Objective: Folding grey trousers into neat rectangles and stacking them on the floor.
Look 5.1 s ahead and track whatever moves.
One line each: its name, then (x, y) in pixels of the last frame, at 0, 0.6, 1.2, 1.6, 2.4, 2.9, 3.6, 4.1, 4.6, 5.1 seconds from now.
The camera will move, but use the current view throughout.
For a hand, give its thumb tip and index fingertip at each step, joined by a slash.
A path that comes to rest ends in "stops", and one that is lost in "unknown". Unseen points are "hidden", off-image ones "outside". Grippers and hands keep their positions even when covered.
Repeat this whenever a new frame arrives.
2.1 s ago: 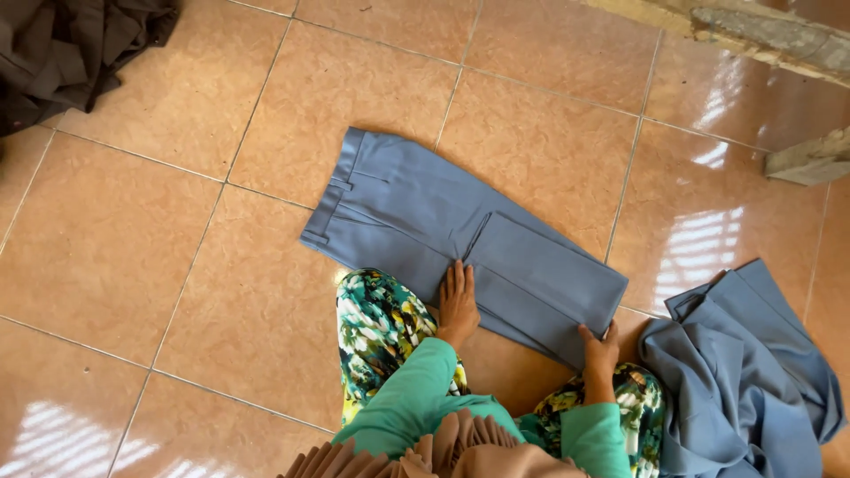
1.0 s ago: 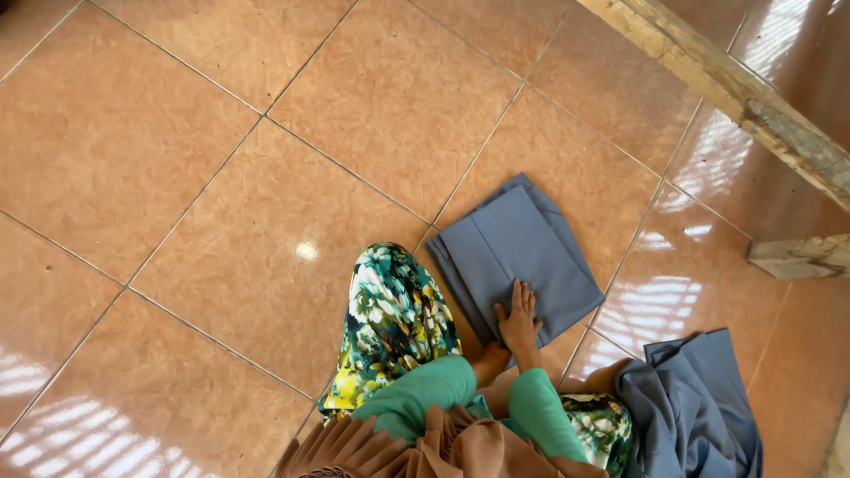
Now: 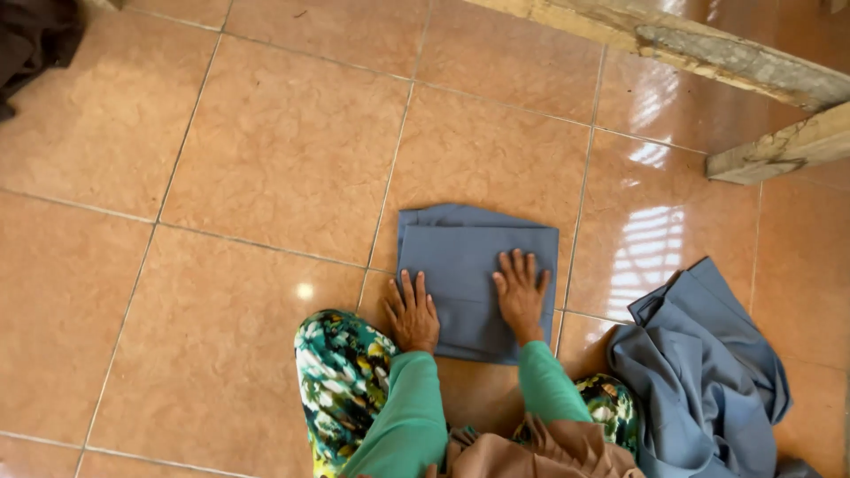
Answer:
grey trousers: (477, 281) (477, 276) (472, 274) (471, 290) (434, 329) (394, 311) (424, 272) (414, 312) (140, 368) (213, 365)
left hand: (429, 296)/(422, 272) (429, 290)/(422, 266) (422, 289)/(411, 265) (427, 302)/(393, 284) (405, 336)/(395, 324) (410, 282)/(394, 246) (420, 315)/(395, 318) (400, 336)/(382, 318) (138, 406)/(124, 380) (246, 440)/(228, 439)
right hand: (497, 273)/(507, 252) (534, 217)/(549, 198) (476, 344)/(498, 306) (476, 374)/(499, 316) (473, 389)/(474, 343) (443, 360)/(459, 341) (439, 359)/(446, 341) (502, 284)/(501, 284) (283, 237)/(301, 212) (305, 321)/(325, 290)

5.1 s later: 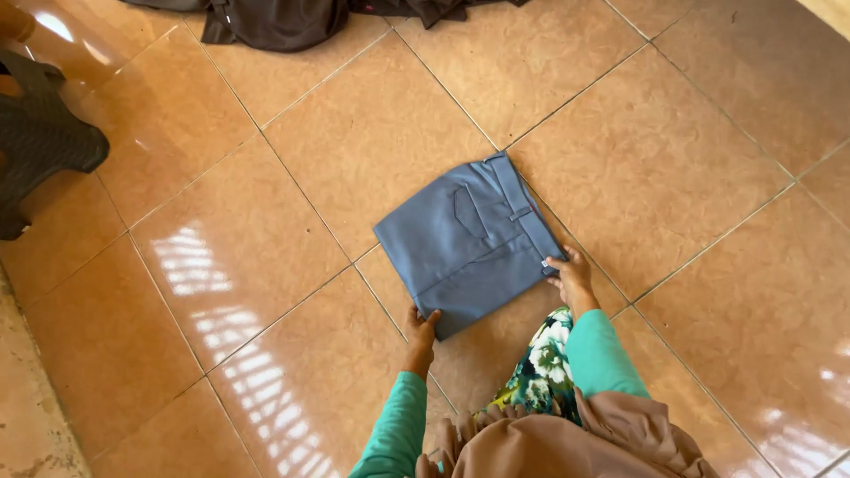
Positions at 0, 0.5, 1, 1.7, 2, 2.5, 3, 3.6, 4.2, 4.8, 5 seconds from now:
grey trousers: (466, 244) (460, 246) (457, 242) (453, 220) (467, 219) (426, 243) stops
left hand: (437, 312)/(422, 302) (436, 314)/(420, 307) (431, 317)/(414, 309) (495, 251)/(485, 223) (505, 250)/(496, 222) (589, 261)/(588, 230) (729, 384)/(747, 357) outside outside (734, 375)/(742, 355) (749, 351)/(769, 335)
right hand: (545, 259)/(567, 248) (535, 244)/(543, 225) (544, 246)/(555, 229) (504, 241)/(509, 210) (516, 240)/(520, 212) (605, 271)/(633, 250) (746, 410)/(791, 407) outside outside outside outside

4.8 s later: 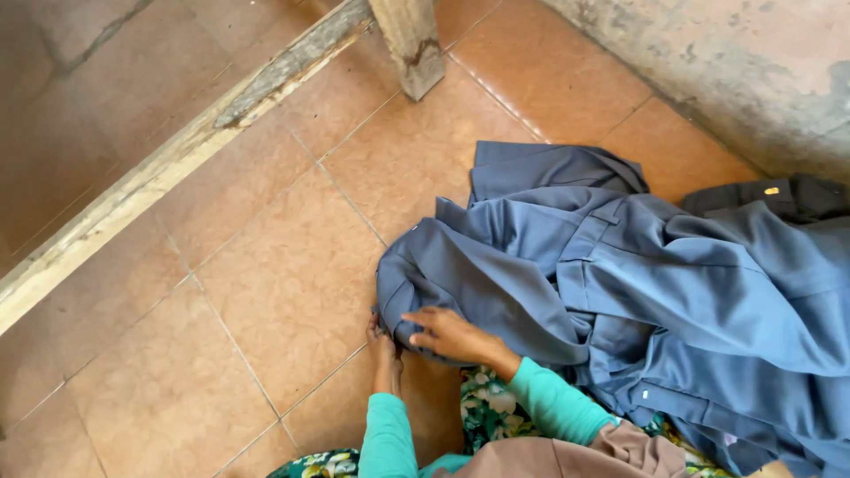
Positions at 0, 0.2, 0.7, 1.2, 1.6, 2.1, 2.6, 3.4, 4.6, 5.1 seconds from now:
grey trousers: (485, 292) (445, 287) (461, 292) (450, 299) (436, 284) (345, 247) (337, 354) (286, 385) (161, 468) (194, 435)
left hand: (387, 323)/(374, 312) (354, 324)/(340, 310) (412, 252)/(415, 242) (390, 239)/(383, 229) (321, 237)/(325, 214) (282, 316)/(281, 311) (272, 447)/(278, 448) (261, 439)/(285, 437) (142, 461)/(181, 443) outside
right hand: (419, 334)/(408, 312) (450, 236)/(440, 218) (465, 226)/(458, 234) (465, 261)/(472, 246) (529, 246)/(534, 241) (492, 253)/(494, 254) (404, 374)/(408, 373) (320, 422)/(324, 423) (343, 352)/(339, 353) (348, 390)/(351, 391)

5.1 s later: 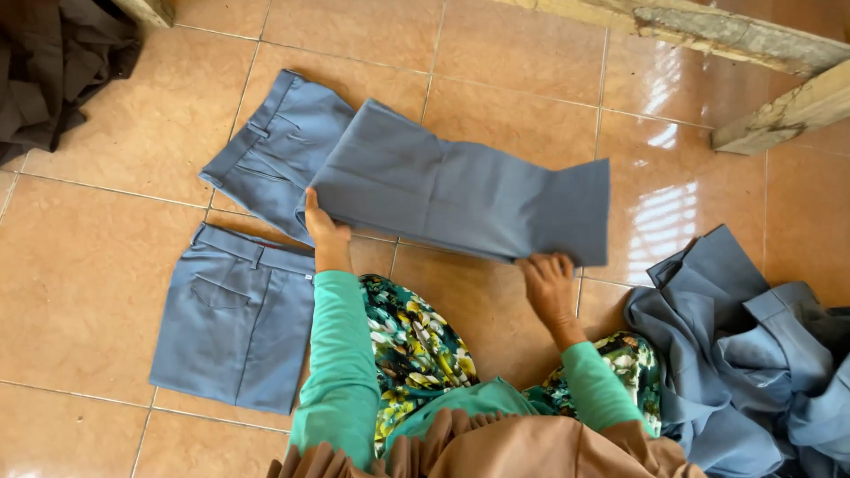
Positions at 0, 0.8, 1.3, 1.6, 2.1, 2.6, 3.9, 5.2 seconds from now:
grey trousers: (412, 179) (401, 218) (401, 208) (395, 216) (393, 213) (404, 213) (426, 236) (487, 240)
left hand: (303, 183)/(313, 195) (383, 245)/(372, 260) (334, 187)/(324, 201) (362, 243)/(357, 251) (359, 242)/(327, 228) (429, 256)/(430, 244) (533, 354)/(531, 362) (514, 340)/(521, 307)
right hand: (525, 265)/(526, 268) (538, 246)/(554, 249) (566, 219)/(570, 224) (536, 290)/(540, 290) (521, 286)/(548, 287) (564, 282)/(571, 271) (556, 295)/(576, 286) (540, 228)/(556, 205)

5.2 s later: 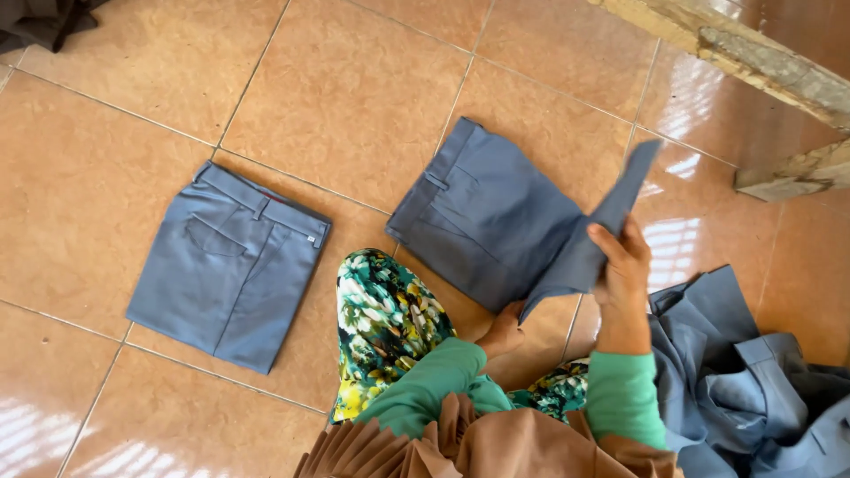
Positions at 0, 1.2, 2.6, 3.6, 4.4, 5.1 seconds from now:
grey trousers: (518, 226) (523, 222) (499, 217) (502, 247) (498, 223) (516, 228)
left hand: (518, 328)/(531, 297) (444, 223)/(435, 206) (452, 212)/(459, 187) (461, 249)/(432, 235) (512, 270)/(507, 277) (468, 238)/(471, 214)
right hand: (590, 229)/(611, 207) (521, 278)/(542, 256) (542, 211)/(561, 191) (492, 320)/(527, 279) (519, 302)/(529, 291) (557, 273)/(570, 268)

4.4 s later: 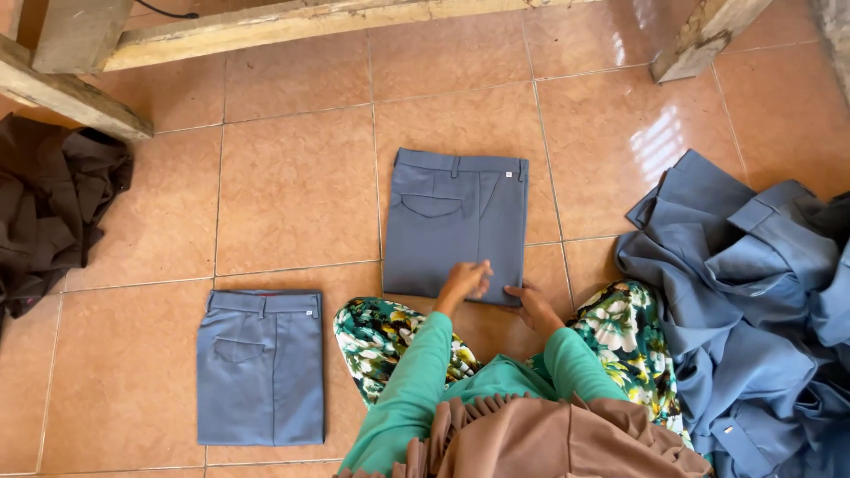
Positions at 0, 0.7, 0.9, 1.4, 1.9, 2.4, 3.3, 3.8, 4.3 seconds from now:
grey trousers: (456, 228) (473, 226) (471, 227) (473, 218) (476, 218) (483, 219) (252, 317) (295, 349) (290, 354)
left hand: (485, 262)/(487, 271) (436, 252)/(428, 230) (475, 260)/(466, 231) (477, 257)/(464, 230) (489, 257)/(482, 262) (497, 274)/(477, 280) (286, 405)/(262, 392) (308, 425)/(299, 425) (320, 423)/(291, 437)
right hand: (501, 285)/(511, 275) (529, 248)/(540, 241) (527, 218)/(534, 222) (479, 235)/(483, 207) (534, 255)/(557, 235) (523, 262)/(530, 267) (338, 232)/(343, 220) (345, 286)/(358, 274) (357, 299)/(353, 278)

